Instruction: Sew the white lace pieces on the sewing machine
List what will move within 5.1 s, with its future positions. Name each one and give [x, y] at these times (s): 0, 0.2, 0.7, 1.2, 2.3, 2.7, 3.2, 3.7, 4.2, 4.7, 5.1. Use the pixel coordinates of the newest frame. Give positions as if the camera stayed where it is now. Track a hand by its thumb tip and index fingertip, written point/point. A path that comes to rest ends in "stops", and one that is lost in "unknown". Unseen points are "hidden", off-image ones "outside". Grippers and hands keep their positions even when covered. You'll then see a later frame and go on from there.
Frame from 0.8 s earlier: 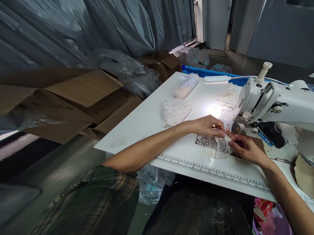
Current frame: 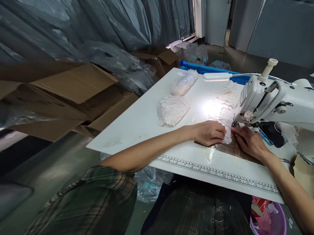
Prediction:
white lace piece: [223, 136] [224, 136] [224, 136] [226, 136] [226, 136] [226, 133] [225, 135] [224, 131] stops
left hand: [223, 139]/[221, 140] [223, 137]/[223, 139] [225, 135]/[225, 137] [225, 140]/[225, 143] [225, 138]/[223, 140] [225, 136]/[226, 137] [224, 138]/[225, 141] [225, 138]/[226, 139] [225, 136]/[228, 132] [225, 137]/[227, 132] [228, 138]/[225, 132]
right hand: [237, 135]/[232, 129] [234, 136]/[230, 129] [234, 145]/[227, 143] [237, 138]/[229, 131] [236, 137]/[230, 130] [238, 137]/[232, 130] [236, 139]/[228, 132] [235, 144]/[226, 139] stops

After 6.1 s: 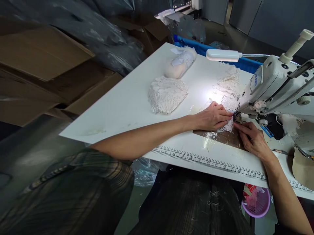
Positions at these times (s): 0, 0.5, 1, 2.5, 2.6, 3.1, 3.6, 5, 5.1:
white lace piece: [227, 121] [226, 121] [227, 119] [226, 113] [226, 111] [226, 109] [227, 107] stops
right hand: [241, 131]/[232, 124] [237, 135]/[228, 128] [237, 134]/[228, 128] [238, 133]/[228, 127] [237, 133]/[228, 127] [236, 131]/[229, 124] [245, 127]/[242, 123] [243, 128]/[238, 124] [242, 129]/[236, 124]

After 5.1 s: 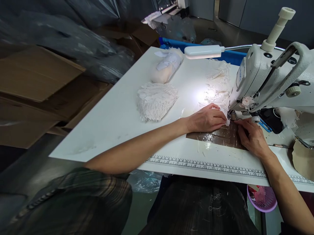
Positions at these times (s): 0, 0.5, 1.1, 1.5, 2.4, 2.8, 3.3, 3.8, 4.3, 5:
white lace piece: [220, 106] [218, 104] [216, 102] [217, 102] [216, 101] [215, 98] [221, 85] [222, 73] stops
white lace piece: hidden hidden hidden hidden hidden hidden hidden hidden [156, 99] [198, 126]
left hand: [224, 122]/[224, 125] [224, 123]/[223, 126] [222, 127]/[223, 126] [222, 128]/[223, 123] [222, 127]/[227, 117] [222, 126]/[228, 115] [230, 83]/[226, 88] [195, 95]/[196, 81] [160, 105]/[159, 105] [195, 114]/[193, 116]
right hand: [238, 126]/[232, 122] [234, 132]/[225, 124] [234, 131]/[226, 122] [233, 129]/[228, 120] [242, 126]/[241, 121] [245, 129]/[242, 126] [242, 130]/[239, 124] [240, 133]/[238, 126] [241, 135]/[239, 127] [242, 132]/[237, 127]

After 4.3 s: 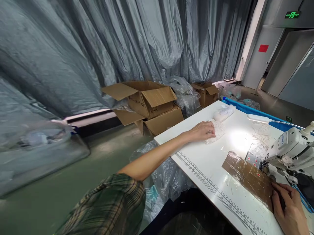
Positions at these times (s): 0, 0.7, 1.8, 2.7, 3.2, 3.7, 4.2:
white lace piece: [214, 131] [232, 163] [250, 180] [250, 177] [251, 175] [253, 173] [249, 172]
left hand: [215, 136]/[213, 135] [235, 151]/[231, 152] [256, 167]/[254, 168] [252, 181]/[258, 172] [255, 174]/[256, 172] [256, 174]/[255, 169] [255, 176]/[255, 176]
right hand: [273, 193]/[271, 183] [274, 190]/[269, 182] outside [263, 178]/[266, 182] [260, 176]/[264, 182] [262, 176]/[264, 179] [262, 180]/[255, 177]

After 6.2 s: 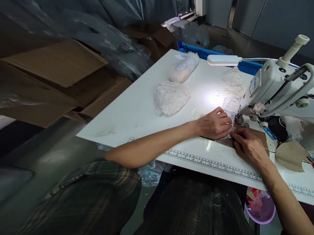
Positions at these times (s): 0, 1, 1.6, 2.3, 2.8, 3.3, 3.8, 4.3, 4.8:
white lace piece: [227, 129] [227, 125] [228, 123] [228, 117] [228, 114] [227, 109] [226, 106] stops
left hand: [230, 130]/[228, 129] [230, 125]/[230, 126] [229, 125]/[233, 125] [230, 125]/[232, 126] [230, 123]/[234, 122] [231, 119]/[234, 117] [232, 122]/[232, 124] [234, 120]/[231, 122] [234, 121]/[228, 124]
right hand: [236, 139]/[229, 133] [236, 138]/[229, 130] [236, 137]/[229, 130] [236, 135]/[230, 129] [236, 135]/[230, 127] [244, 130]/[240, 122] [248, 126]/[245, 124] [247, 127]/[242, 125] [247, 127]/[242, 125]

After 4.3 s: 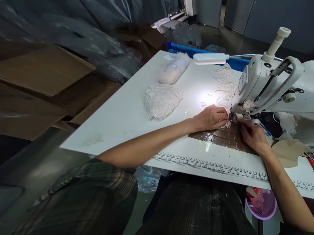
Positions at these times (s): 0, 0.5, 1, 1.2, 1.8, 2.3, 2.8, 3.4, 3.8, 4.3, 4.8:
white lace piece: [219, 104] [219, 103] [218, 104] [218, 103] [218, 103] [217, 103] [217, 102] [215, 100] [222, 90] [221, 82] [221, 82]
left hand: [228, 119]/[226, 121] [228, 119]/[223, 124] [225, 126]/[225, 126] [225, 126]/[225, 126] [224, 126]/[223, 126] [224, 127]/[226, 121] [225, 127]/[227, 118] [225, 118]/[227, 112] [230, 96]/[229, 89] [169, 87]/[173, 79] [165, 98]/[164, 104]
right hand: [242, 125]/[237, 123] [242, 125]/[237, 123] [242, 125]/[238, 121] [238, 127]/[231, 121] [234, 131]/[228, 123] [235, 129]/[231, 123] [241, 123]/[240, 121] [239, 133]/[238, 126] [238, 134]/[236, 126] [238, 136]/[237, 128] [237, 137]/[238, 127]

